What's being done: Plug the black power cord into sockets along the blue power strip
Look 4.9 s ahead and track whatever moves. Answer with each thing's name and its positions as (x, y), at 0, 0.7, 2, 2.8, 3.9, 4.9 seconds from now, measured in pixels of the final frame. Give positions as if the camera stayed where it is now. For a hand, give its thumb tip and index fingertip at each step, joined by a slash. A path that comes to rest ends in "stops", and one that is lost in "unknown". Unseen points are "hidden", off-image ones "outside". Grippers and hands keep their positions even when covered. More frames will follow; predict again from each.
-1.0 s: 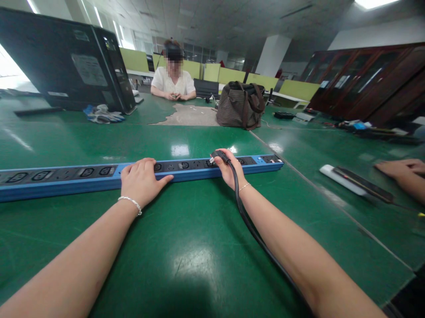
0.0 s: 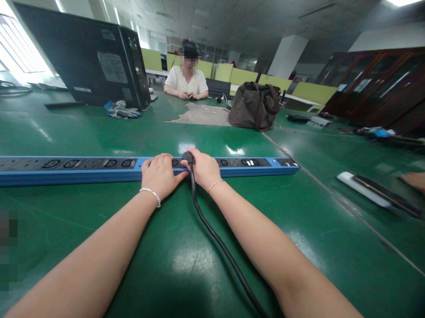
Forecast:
black power cord with plug: (209, 227) (216, 226) (191, 209) (190, 212) (190, 209) (163, 214)
left hand: (185, 171)/(173, 158) (186, 171)/(173, 157) (189, 175)/(193, 158) (193, 165)/(193, 158) (193, 164)/(194, 158) (153, 142)/(147, 134)
right hand: (181, 160)/(186, 153) (185, 158)/(190, 152) (194, 172)/(190, 158) (208, 182)/(201, 166) (212, 176)/(205, 161) (211, 176)/(205, 162)

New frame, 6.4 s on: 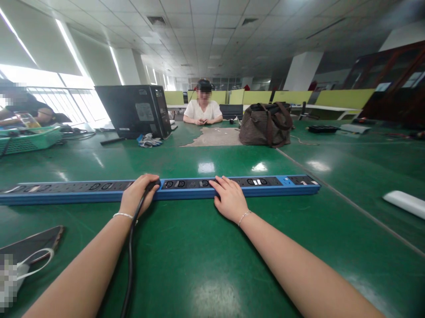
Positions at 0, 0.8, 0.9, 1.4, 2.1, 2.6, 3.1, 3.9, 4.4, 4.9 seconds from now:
black power cord with plug: (131, 243) (135, 243) (135, 243) (117, 241) (92, 244) (88, 244) (92, 243) (88, 245) (93, 249) (92, 253)
left hand: (158, 186)/(158, 179) (158, 186)/(159, 178) (157, 186)/(159, 177) (123, 176)/(113, 171) (115, 182)/(109, 175) (116, 184)/(111, 177) (119, 186)/(114, 180) (111, 183)/(105, 176) (118, 185)/(114, 179) (118, 187)/(112, 181)

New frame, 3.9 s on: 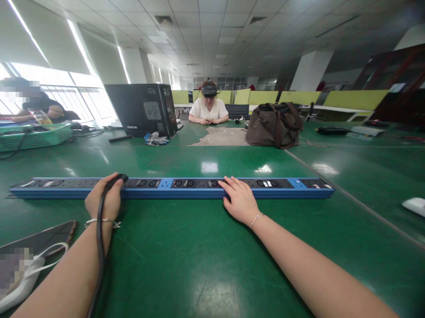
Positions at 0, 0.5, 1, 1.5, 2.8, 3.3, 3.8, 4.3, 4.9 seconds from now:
black power cord with plug: (100, 240) (104, 245) (103, 249) (105, 246) (142, 258) (143, 256) (145, 259) (173, 252) (187, 258)
left hand: (122, 180)/(115, 173) (128, 183)/(124, 177) (128, 184)/(122, 178) (133, 178)/(127, 171) (163, 185)/(162, 176) (164, 185)/(163, 176) (165, 188)/(163, 178) (192, 184)/(192, 173) (203, 183)/(203, 174)

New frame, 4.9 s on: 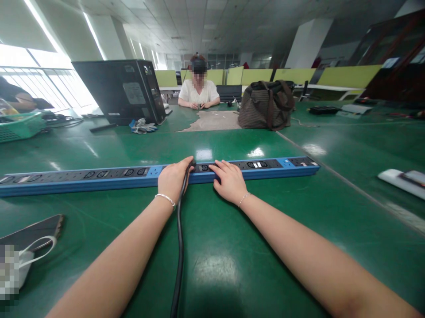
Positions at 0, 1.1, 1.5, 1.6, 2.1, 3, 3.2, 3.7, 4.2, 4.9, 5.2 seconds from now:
black power cord with plug: (181, 238) (183, 238) (183, 237) (185, 238) (190, 248) (198, 247) (193, 247) (195, 244) (193, 244) (272, 242) (272, 241)
left hand: (192, 167)/(193, 158) (190, 173)/(193, 162) (186, 175)/(184, 160) (187, 174)/(183, 160) (187, 173)/(185, 162) (189, 173)/(185, 162) (190, 175)/(185, 163) stops

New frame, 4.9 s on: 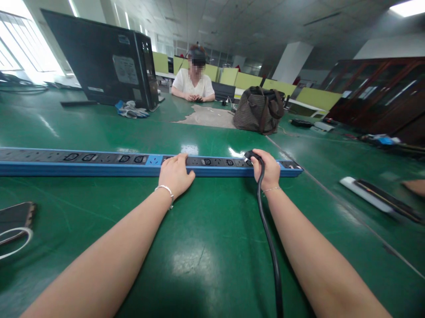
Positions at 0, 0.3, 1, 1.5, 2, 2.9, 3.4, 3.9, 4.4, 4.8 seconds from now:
black power cord with plug: (268, 232) (267, 232) (265, 233) (259, 236) (257, 237) (279, 233) (304, 235) (302, 236) (297, 237) (297, 236)
right hand: (253, 158)/(252, 153) (250, 160)/(248, 154) (247, 161)/(244, 156) (245, 167)/(241, 161) (244, 168)/(240, 161) (267, 157)/(269, 150) (281, 159)/(280, 157) (276, 161)/(275, 158) (273, 166)/(273, 161) (270, 166)/(273, 161)

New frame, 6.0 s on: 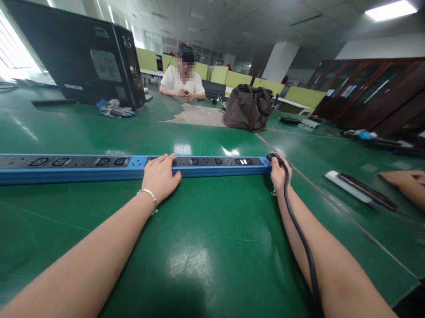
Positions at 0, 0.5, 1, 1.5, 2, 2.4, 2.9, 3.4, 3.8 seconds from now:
black power cord with plug: (297, 228) (294, 228) (295, 229) (300, 228) (292, 228) (290, 228) (291, 230) (293, 230) (287, 230)
right hand: (274, 157)/(273, 154) (270, 161)/(271, 158) (270, 160)/(268, 159) (278, 159)/(275, 157) (264, 158)/(262, 154) (261, 159)/(259, 155) (262, 159)/(261, 155) (264, 158)/(262, 157) (262, 161)/(260, 158)

